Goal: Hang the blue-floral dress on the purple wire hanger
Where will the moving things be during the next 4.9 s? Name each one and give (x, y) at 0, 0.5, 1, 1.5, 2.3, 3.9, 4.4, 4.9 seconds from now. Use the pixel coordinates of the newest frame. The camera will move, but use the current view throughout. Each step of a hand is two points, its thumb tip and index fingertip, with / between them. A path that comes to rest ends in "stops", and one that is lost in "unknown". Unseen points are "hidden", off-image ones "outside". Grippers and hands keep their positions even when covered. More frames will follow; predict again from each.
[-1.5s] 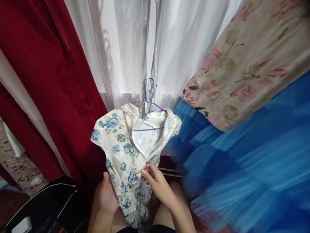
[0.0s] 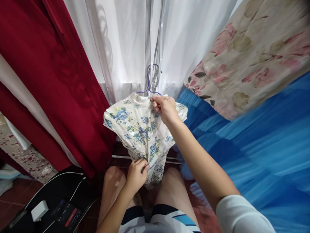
blue-floral dress: (144, 133) (145, 135) (148, 131) (158, 155) (165, 145) (105, 178) (137, 141) (150, 144)
purple wire hanger: (149, 95) (149, 95) (149, 95) (149, 95) (149, 95) (120, 130) (170, 98) (158, 101)
left hand: (147, 166)/(147, 170) (149, 105)/(151, 106) (102, 108)/(103, 112) (145, 127)/(146, 131) (143, 139)/(143, 140) unknown
right hand: (151, 98)/(152, 105) (151, 106)/(153, 112) (155, 124)/(157, 129) (163, 160)/(164, 160) (182, 93)/(180, 101) (143, 160)/(144, 121) (175, 124)/(188, 92) (177, 119)/(174, 85)

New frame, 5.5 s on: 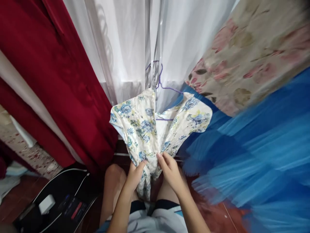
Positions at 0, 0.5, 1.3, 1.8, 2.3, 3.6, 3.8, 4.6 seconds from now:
blue-floral dress: (153, 135) (162, 127) (159, 134) (163, 136) (160, 121) (173, 172) (167, 155) (156, 131)
left hand: (146, 160)/(143, 151) (157, 168)/(154, 159) (159, 167)/(161, 168) (158, 118)/(161, 110) (114, 95)/(115, 96) (150, 167)/(146, 167) (128, 143)/(127, 146) (131, 105)/(130, 106)
right hand: (158, 157)/(163, 165) (160, 165)/(162, 174) (165, 99)/(164, 106) (165, 111)/(166, 118) (167, 127)/(169, 133) (184, 143)/(190, 150) (189, 122)/(197, 129) (189, 101)/(199, 107)

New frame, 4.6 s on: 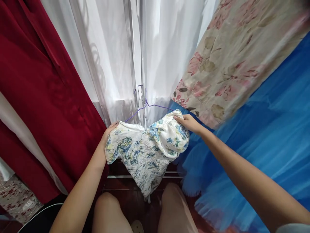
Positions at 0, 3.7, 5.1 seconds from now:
blue-floral dress: (147, 150) (135, 164) (137, 154)
left hand: (120, 125)/(121, 125) (134, 200)/(130, 187) (149, 199)/(150, 204)
right hand: (174, 118)/(185, 123) (146, 182)/(148, 189) (142, 119)/(140, 125)

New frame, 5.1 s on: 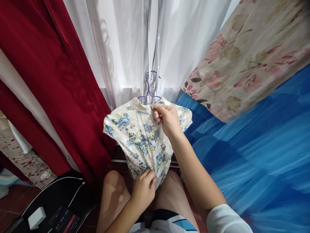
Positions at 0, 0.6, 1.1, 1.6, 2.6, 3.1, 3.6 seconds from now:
blue-floral dress: (145, 139) (148, 137) (145, 131) (151, 154) (155, 142) (149, 134) (154, 140)
left hand: (153, 180)/(154, 184) (148, 110)/(149, 110) (103, 103)/(105, 102) (130, 130)/(131, 129) (128, 136)/(129, 138) (110, 109)/(112, 110) (121, 108)/(118, 109)
right hand: (154, 105)/(152, 111) (153, 116)/(155, 123) (151, 133)/(154, 137) (156, 154)/(156, 152) (169, 104)/(167, 105) (168, 110)/(164, 105) (194, 113)/(187, 115)

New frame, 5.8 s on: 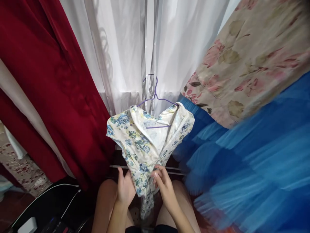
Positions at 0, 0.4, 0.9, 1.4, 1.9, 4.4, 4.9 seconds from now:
blue-floral dress: (147, 148) (145, 146) (155, 143) (151, 142) (153, 148) (165, 165) (155, 179)
left hand: (130, 163)/(138, 159) (138, 169)/(135, 162) (154, 175)/(155, 177) (154, 185)/(156, 186) (155, 119)/(159, 112) (164, 143)/(171, 142) unknown
right hand: (156, 172)/(154, 168) (156, 160)/(156, 168) (153, 172)/(156, 183) (159, 108)/(161, 113) (160, 117)/(161, 124) (158, 171)/(155, 164) (172, 161)/(172, 159)

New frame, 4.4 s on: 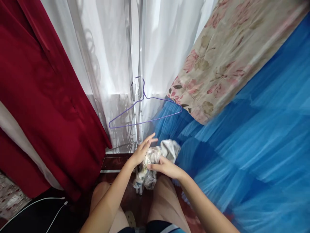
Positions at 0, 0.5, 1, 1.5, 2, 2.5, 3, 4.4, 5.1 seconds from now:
blue-floral dress: (154, 161) (145, 175) (134, 147) (142, 140) (145, 153) (159, 154) (156, 153) (141, 142) (157, 139)
right hand: (148, 167)/(145, 161) (160, 156)/(160, 155) (164, 120)/(173, 102) (167, 119)/(173, 104) (169, 123)/(174, 105) (160, 136)/(161, 137) (170, 127)/(174, 125) (167, 116)/(163, 108) (176, 109)/(175, 112)

